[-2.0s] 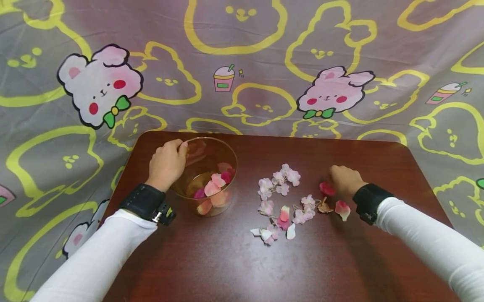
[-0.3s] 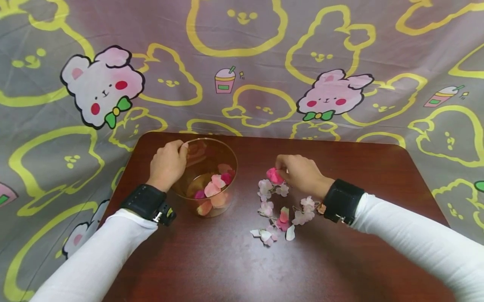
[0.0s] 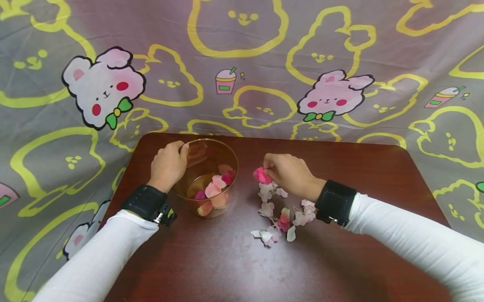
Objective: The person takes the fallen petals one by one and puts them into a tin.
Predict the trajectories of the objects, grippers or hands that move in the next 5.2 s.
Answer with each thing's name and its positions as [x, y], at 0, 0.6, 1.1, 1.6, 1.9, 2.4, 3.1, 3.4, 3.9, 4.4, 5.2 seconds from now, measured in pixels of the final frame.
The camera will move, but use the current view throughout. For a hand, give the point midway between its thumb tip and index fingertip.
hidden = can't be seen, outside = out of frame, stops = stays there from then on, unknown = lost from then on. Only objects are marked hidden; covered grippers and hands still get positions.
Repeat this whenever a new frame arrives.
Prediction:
hot pink rose petal: [262, 175] [244, 174] [231, 175] [223, 174] [213, 203] stops
right hand: [254, 171] [237, 169] [226, 169] [219, 167] [218, 168] [222, 168] [246, 172] [255, 176] [277, 184] [300, 187] [323, 200]

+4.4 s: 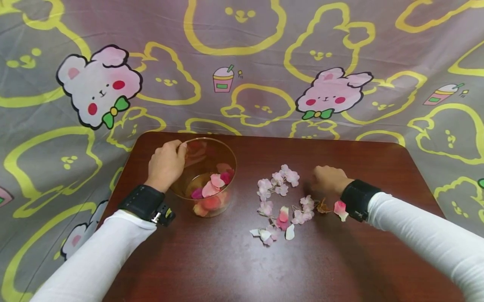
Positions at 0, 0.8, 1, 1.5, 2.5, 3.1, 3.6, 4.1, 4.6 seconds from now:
pink and cream petal: [340, 210] [340, 210] [340, 210] [343, 208] [325, 189] [314, 183] [299, 183] [280, 182] [260, 183]
right hand: [299, 185] [322, 199] [324, 203] [324, 200] [311, 180] [301, 174] [284, 176] [266, 178] [249, 179]

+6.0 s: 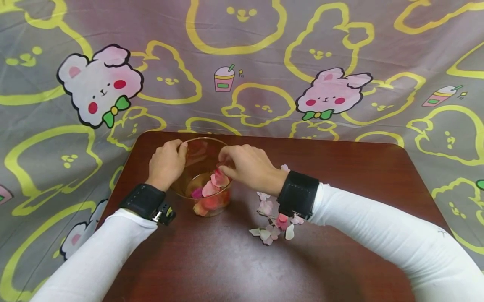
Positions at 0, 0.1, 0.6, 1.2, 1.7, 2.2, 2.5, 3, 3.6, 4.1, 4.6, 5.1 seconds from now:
small pink and cream petal: [283, 217] [283, 217] [283, 217] [283, 217] [283, 217] [283, 217] [283, 217] [283, 217] [283, 215] [278, 210] [270, 205] [261, 196]
right hand: [211, 165] [211, 167] [213, 171] [230, 177] [247, 188] [260, 195] [262, 197] [267, 208] [268, 212] [266, 208] [262, 201] [254, 193]

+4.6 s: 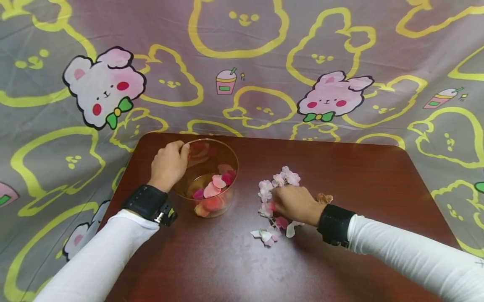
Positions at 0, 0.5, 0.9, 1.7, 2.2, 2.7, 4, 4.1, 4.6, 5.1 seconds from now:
small pink and cream petal: [271, 206] [263, 198] [257, 190] [233, 182] [224, 181] hidden hidden hidden hidden hidden
right hand: [263, 203] [255, 195] [249, 188] [226, 180] [218, 177] [213, 174] [240, 186] [243, 189] [255, 198] [268, 211]

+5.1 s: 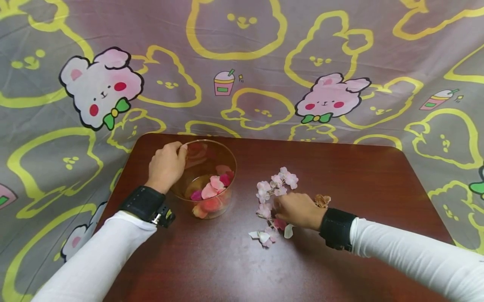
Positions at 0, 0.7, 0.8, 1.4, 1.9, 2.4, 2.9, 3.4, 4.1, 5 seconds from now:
deep pink petal: [279, 223] [278, 223] [278, 222] [267, 201] [246, 179] [228, 169] [213, 175] [200, 181] stops
right hand: [265, 212] [268, 221] [268, 220] [259, 201] [240, 180] [222, 169] [220, 171] [242, 167] [268, 170] [279, 184]

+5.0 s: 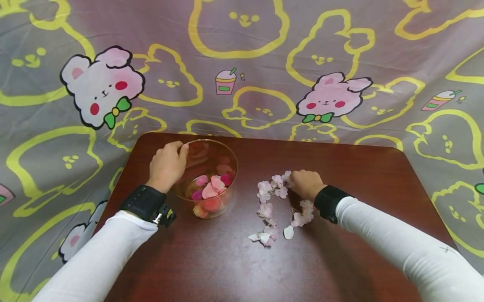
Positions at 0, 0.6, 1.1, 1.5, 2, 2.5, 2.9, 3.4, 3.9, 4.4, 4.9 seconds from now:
pale pink blossom sprig: [287, 177] [286, 162] [267, 151] [244, 150] [221, 161] [217, 186] stops
dried brown flower: [323, 200] [323, 200] [323, 200] [323, 200] [323, 200] [323, 200] [323, 200] [323, 200] [323, 200] [323, 199] [314, 184]
right hand: [280, 184] [280, 170] [259, 161] [238, 161] [219, 172] [219, 171] [251, 162] [284, 171] [308, 198] [312, 199] [299, 183]

